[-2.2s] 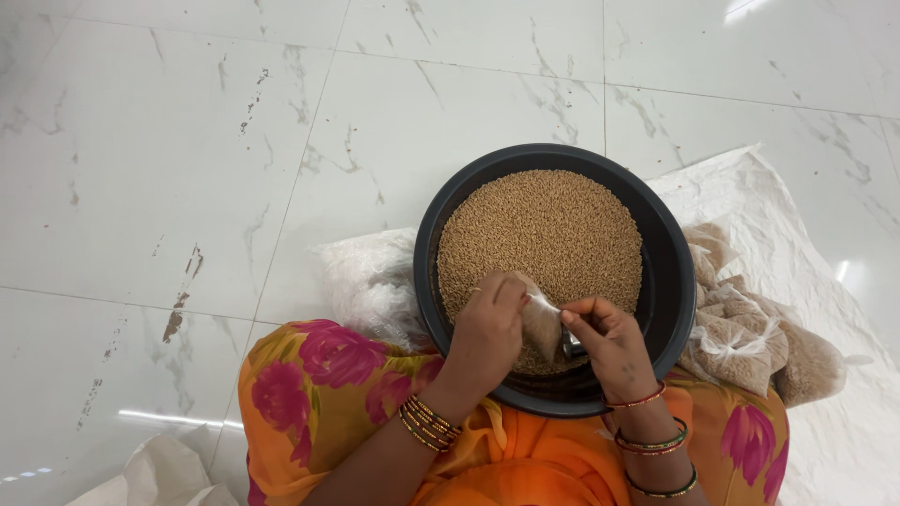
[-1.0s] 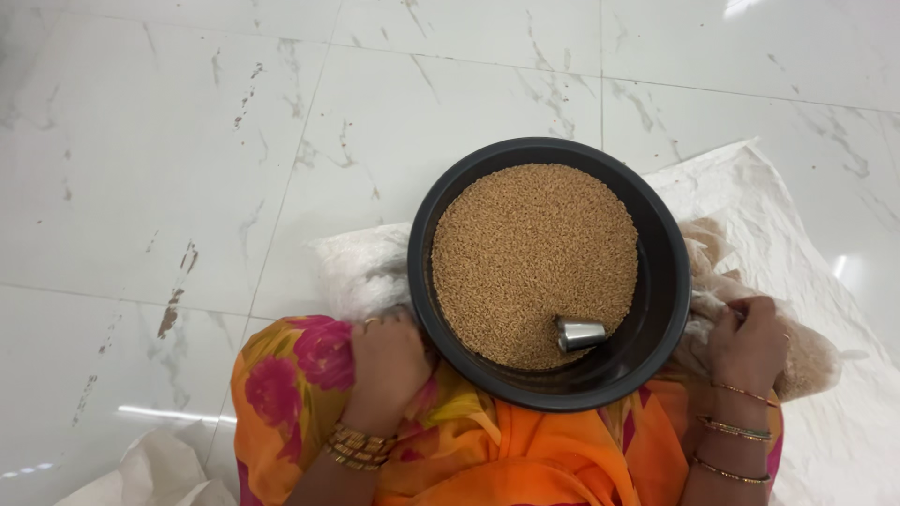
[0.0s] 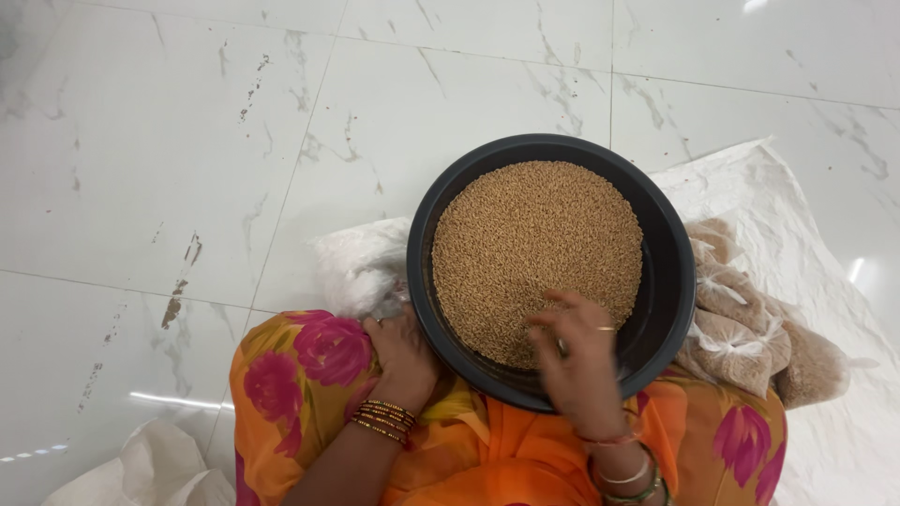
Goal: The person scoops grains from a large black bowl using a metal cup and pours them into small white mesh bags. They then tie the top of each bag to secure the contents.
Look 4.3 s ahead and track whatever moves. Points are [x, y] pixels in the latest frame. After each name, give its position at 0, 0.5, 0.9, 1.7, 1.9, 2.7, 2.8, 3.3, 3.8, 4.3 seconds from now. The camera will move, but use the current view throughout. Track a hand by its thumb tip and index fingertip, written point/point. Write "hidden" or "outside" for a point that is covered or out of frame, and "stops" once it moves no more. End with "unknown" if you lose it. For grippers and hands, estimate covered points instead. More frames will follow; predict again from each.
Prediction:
small white mesh bag: hidden hidden hidden [510, 304] [532, 301] [548, 297] [558, 298] [526, 309] [504, 295] [530, 299]
left hand: [427, 338]/[413, 319] [404, 328]/[400, 320] [399, 321]/[387, 322] [513, 305]/[499, 288] [538, 311]/[528, 279] [522, 287]/[528, 304] [518, 285]/[527, 305] [493, 263]/[490, 279] [468, 258]/[457, 254] [450, 255]/[445, 243]
right hand: [532, 332]/[531, 321] [518, 346]/[516, 331] [516, 349]/[516, 333] [525, 336]/[524, 307] [546, 329]/[550, 297] [566, 310]/[566, 289] [576, 308]/[576, 294] [533, 336]/[560, 274] [541, 323]/[537, 274] [584, 321]/[616, 288]

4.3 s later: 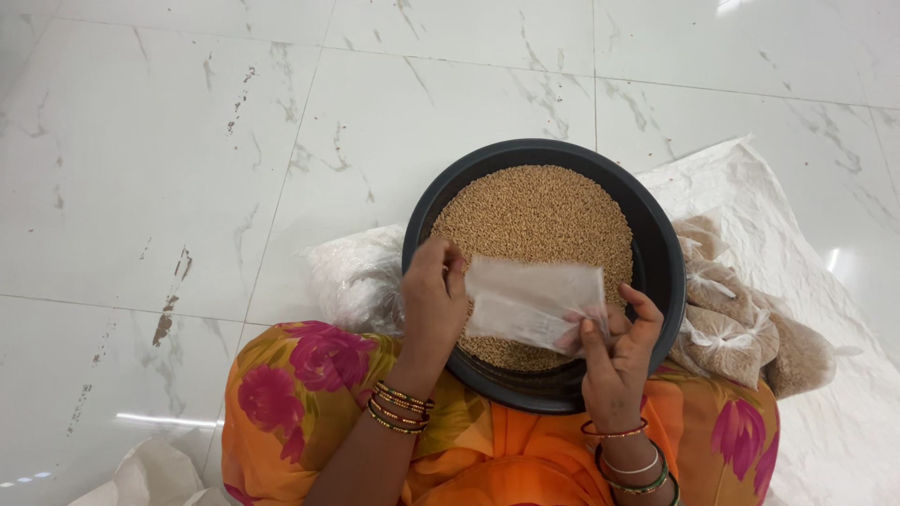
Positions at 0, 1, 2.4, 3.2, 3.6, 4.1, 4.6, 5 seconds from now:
small steel cup: hidden [561, 347] [548, 318] [520, 338] [511, 344] [542, 327] [511, 304] [543, 323]
small white mesh bag: [536, 302] [500, 269] [528, 287] [515, 283] [498, 271] [523, 292] [521, 290] [525, 299]
left hand: [455, 260]/[449, 249] [487, 290]/[479, 281] [521, 324]/[533, 281] [489, 303]/[497, 248] [471, 290]/[475, 235] [502, 309]/[519, 259] stops
right hand: [589, 322]/[620, 288] [577, 357]/[556, 343] [551, 343]/[565, 294] [575, 321]/[568, 311] [529, 352]/[520, 346] [566, 357]/[583, 312] [537, 327]/[524, 296] [549, 353]/[563, 296]

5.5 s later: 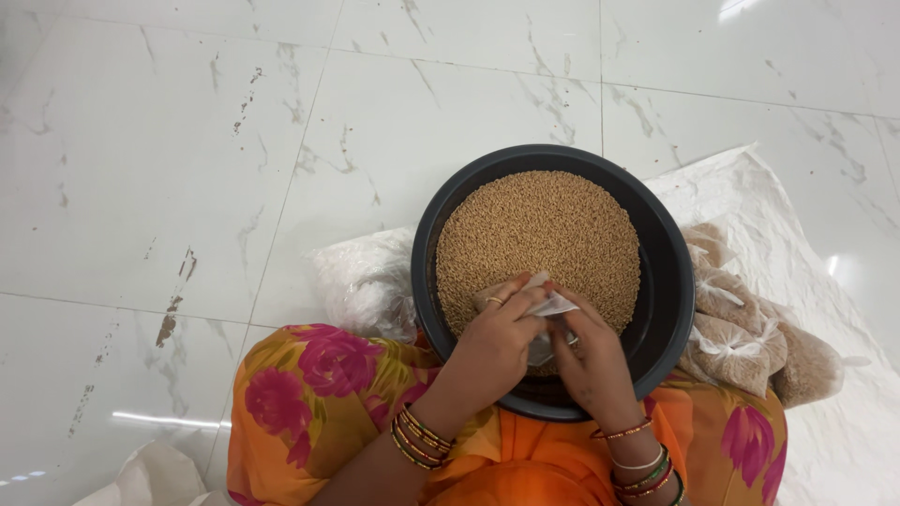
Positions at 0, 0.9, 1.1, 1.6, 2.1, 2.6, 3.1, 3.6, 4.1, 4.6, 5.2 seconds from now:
small white mesh bag: [537, 312] [547, 327] [556, 337] [573, 341] [558, 334] [563, 339] [552, 359] [553, 355] [557, 349] [557, 357] [555, 342]
left hand: [523, 333]/[545, 322] [527, 317]/[525, 304] [535, 313]/[526, 305] [522, 326]/[562, 298] [528, 306]/[534, 302] [531, 329]/[523, 331] [549, 332]/[546, 323] [548, 321]/[538, 319] [547, 339]/[548, 309] [547, 334]/[548, 320] [529, 323]/[538, 312]
right hand: [553, 327]/[546, 303] [574, 324]/[567, 337] [584, 322]/[585, 338] [614, 311]/[615, 308] [588, 341]/[580, 308] [604, 311]/[602, 317] [561, 341]/[572, 352] [550, 341]/[563, 343] [558, 336]/[563, 323] [571, 331]/[566, 353] [556, 337]/[558, 339]

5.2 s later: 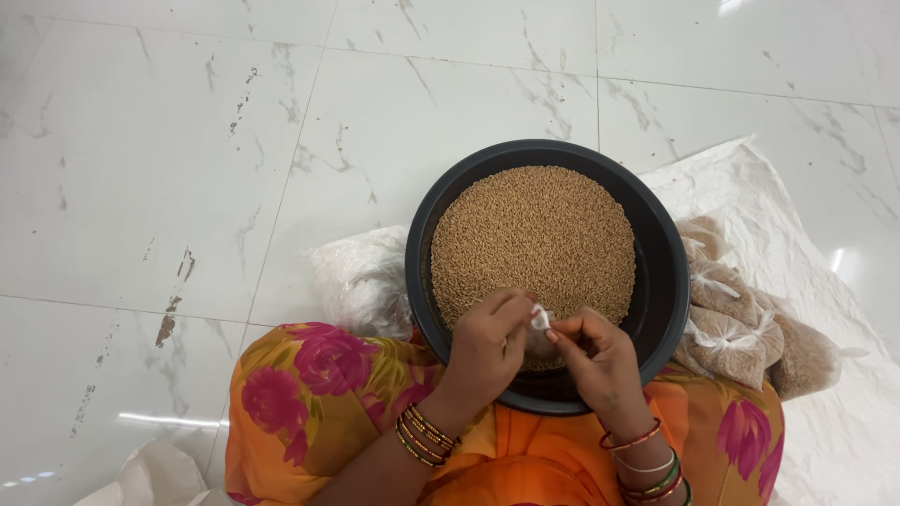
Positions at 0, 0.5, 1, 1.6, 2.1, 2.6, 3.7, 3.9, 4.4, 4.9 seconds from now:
small white mesh bag: [540, 337] [618, 337] [753, 318] [773, 312] stops
left hand: [522, 320]/[530, 309] [528, 307]/[525, 304] [421, 367]/[417, 362] [440, 344]/[439, 333] [429, 339]/[415, 324] [425, 329]/[413, 318] [530, 313]/[526, 304] [546, 297]/[537, 281] [533, 300]/[527, 296] [533, 304]/[522, 279]
right hand: [550, 334]/[552, 336] [679, 334]/[669, 322] [763, 318]/[768, 318] [704, 308]/[715, 292] [699, 311]/[711, 293] [699, 307]/[706, 295] [571, 319]/[563, 281] [564, 305]/[564, 290] [604, 304]/[606, 295] [565, 300]/[568, 288]

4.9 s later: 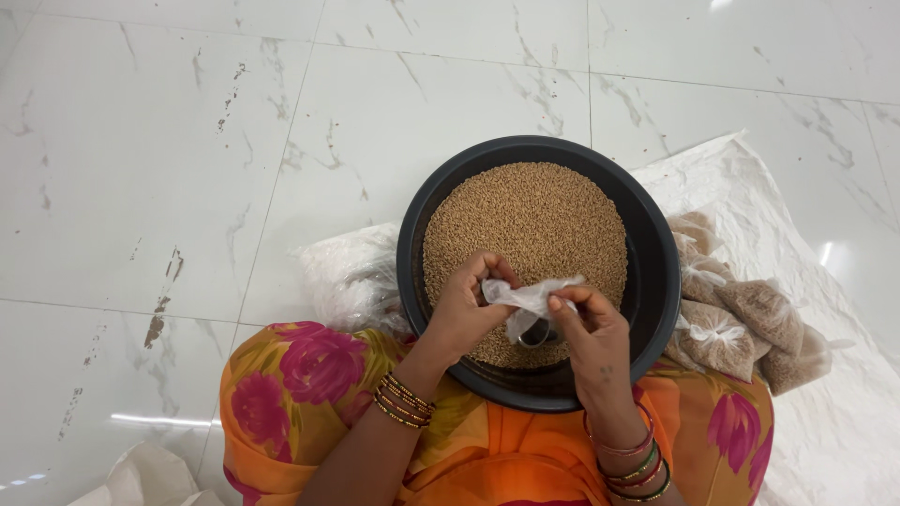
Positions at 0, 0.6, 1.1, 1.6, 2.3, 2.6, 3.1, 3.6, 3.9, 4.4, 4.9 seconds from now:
small white mesh bag: [530, 301] [523, 283] [553, 286] [546, 291] [560, 302] [542, 286] [519, 296] [492, 288] [498, 286] [496, 285] [485, 281]
left hand: [523, 304]/[512, 279] [510, 277]/[484, 259] [530, 301]/[507, 292] [516, 308]/[522, 263] [509, 327]/[536, 311] [502, 330]/[511, 250] [510, 303]/[499, 261] [505, 317]/[507, 305] [494, 312]/[495, 295] [488, 304]/[493, 294] [483, 302]/[489, 291]
right hand: [555, 300]/[558, 288] [549, 305]/[547, 298] [578, 306]/[598, 258] [588, 298]/[596, 259] [590, 291]/[583, 267] [580, 299]/[592, 252] [563, 304]/[548, 260] [567, 291]/[525, 282] [552, 302]/[540, 289] [552, 346]/[525, 330] [500, 353]/[498, 348]

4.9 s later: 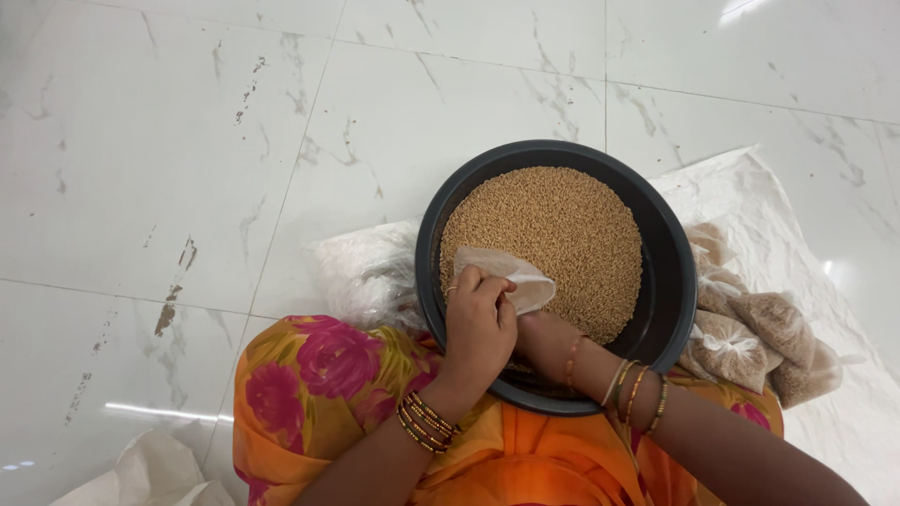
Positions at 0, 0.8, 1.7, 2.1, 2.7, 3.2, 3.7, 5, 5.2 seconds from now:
small steel cup: [553, 328] [569, 308] [595, 282] [560, 319] [599, 266] [545, 287] [578, 305] [559, 348] hidden
small white mesh bag: [506, 278] [520, 283] [519, 290] [519, 288] [521, 289] [519, 290] [525, 292] [544, 316] [562, 323]
left hand: [503, 298]/[509, 288] [509, 294]/[516, 278] [500, 294]/[506, 260] [498, 296]/[498, 254] [499, 293]/[503, 253] [499, 296]/[508, 257] [496, 299]/[514, 262] [532, 307]/[524, 306] [531, 300]/[533, 282]
right hand: [513, 351]/[511, 346] [568, 341]/[589, 310] [583, 303]/[603, 265] [553, 333]/[554, 317] [582, 291]/[603, 274] [549, 302]/[539, 271] [559, 319]/[592, 272] [575, 320]/[567, 327] [598, 301]/[607, 318]

